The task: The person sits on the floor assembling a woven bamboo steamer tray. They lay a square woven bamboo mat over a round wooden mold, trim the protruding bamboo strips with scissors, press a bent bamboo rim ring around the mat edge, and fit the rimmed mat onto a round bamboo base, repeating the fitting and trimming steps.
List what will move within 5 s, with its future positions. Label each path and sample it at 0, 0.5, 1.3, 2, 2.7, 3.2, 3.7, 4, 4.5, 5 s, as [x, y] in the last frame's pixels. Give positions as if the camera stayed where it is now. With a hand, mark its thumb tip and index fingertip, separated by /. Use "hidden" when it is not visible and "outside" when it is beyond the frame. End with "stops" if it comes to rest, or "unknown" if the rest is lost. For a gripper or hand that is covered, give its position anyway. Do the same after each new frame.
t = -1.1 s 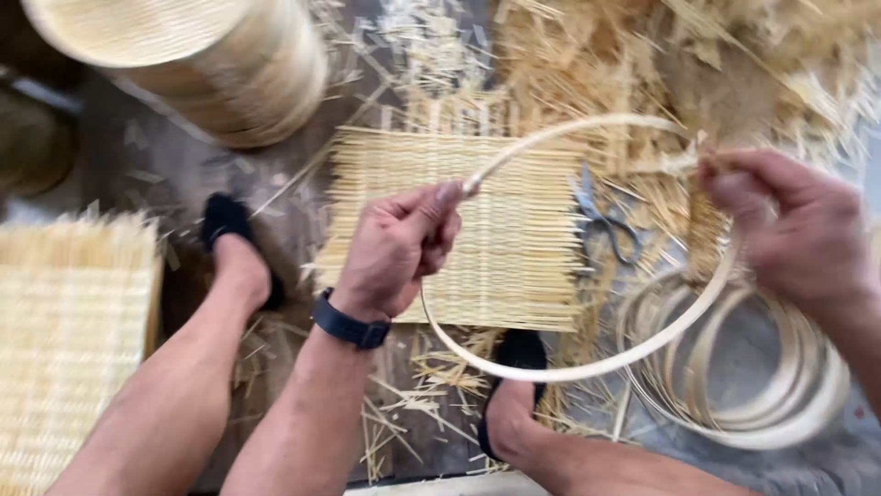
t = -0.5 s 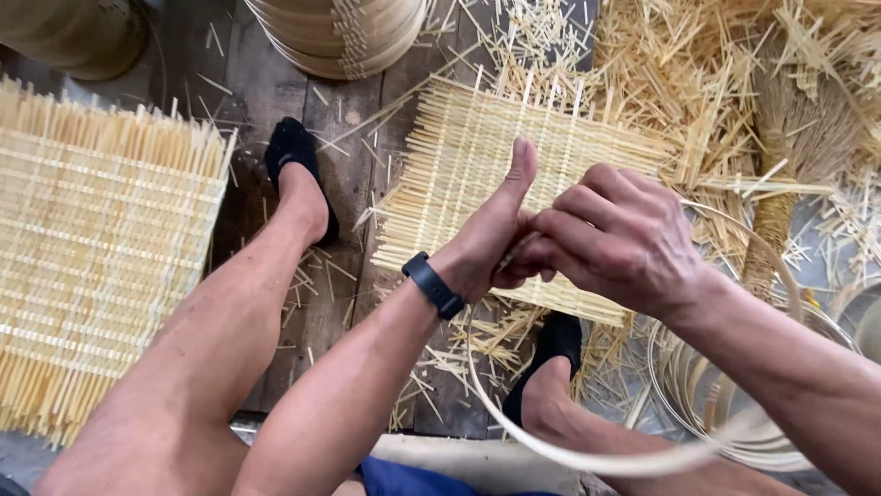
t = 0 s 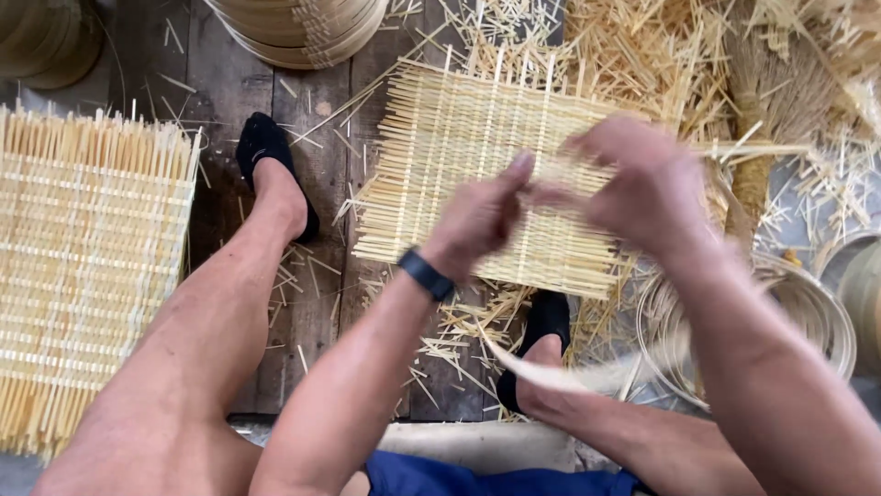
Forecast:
bamboo rim ring: [619, 287] [537, 217] [515, 207] [497, 191] [500, 175] [498, 188] [498, 194] [522, 184] [504, 192] [492, 210]
square woven bamboo mat: [493, 176] [493, 176] [493, 176] [493, 176] [493, 176] [493, 176] [493, 176] [517, 182] [505, 188] [489, 213]
left hand: [466, 139]/[493, 199] [415, 132]/[426, 159] [383, 143]/[390, 171] [404, 172]/[403, 160] [409, 168]/[405, 160] [413, 180]/[408, 171] [411, 186]/[404, 178] [517, 98]/[520, 86] [508, 104]/[506, 112] [486, 114]/[474, 131]
right hand: [567, 177]/[580, 157] [675, 157]/[634, 174] [648, 192]/[642, 155] [584, 191]/[588, 168] [586, 189]/[588, 181] [578, 195]/[584, 191] [571, 200]/[582, 188] [459, 274]/[473, 214] [527, 158]/[528, 137] [550, 132]/[549, 141]

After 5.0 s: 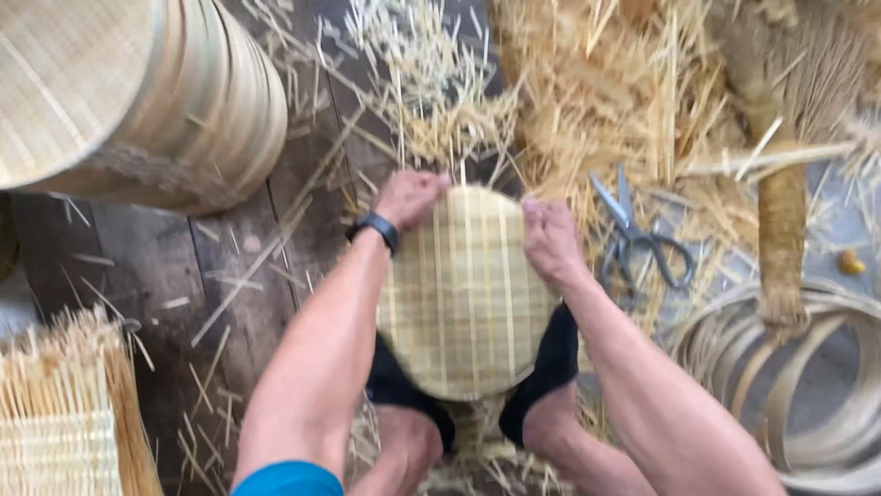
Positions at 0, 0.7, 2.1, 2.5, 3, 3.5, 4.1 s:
square woven bamboo mat: [468, 289] [467, 282] [482, 296] [466, 311] [458, 321] [458, 306] [465, 314]
round wooden mold: hidden hidden [474, 294] [457, 307] [453, 312] [455, 304] [459, 312]
left hand: [442, 176]/[434, 193] [356, 230]/[355, 236] [341, 293]/[371, 281] [482, 322]/[409, 287] [438, 332]/[406, 276] [437, 285]/[398, 240] [460, 271]/[386, 222]
right hand: [520, 196]/[522, 199] [644, 241]/[635, 238] [606, 296]/[598, 278] [510, 326]/[489, 246] [480, 311]/[484, 254] [641, 248]/[653, 237] [629, 300]/[657, 282]

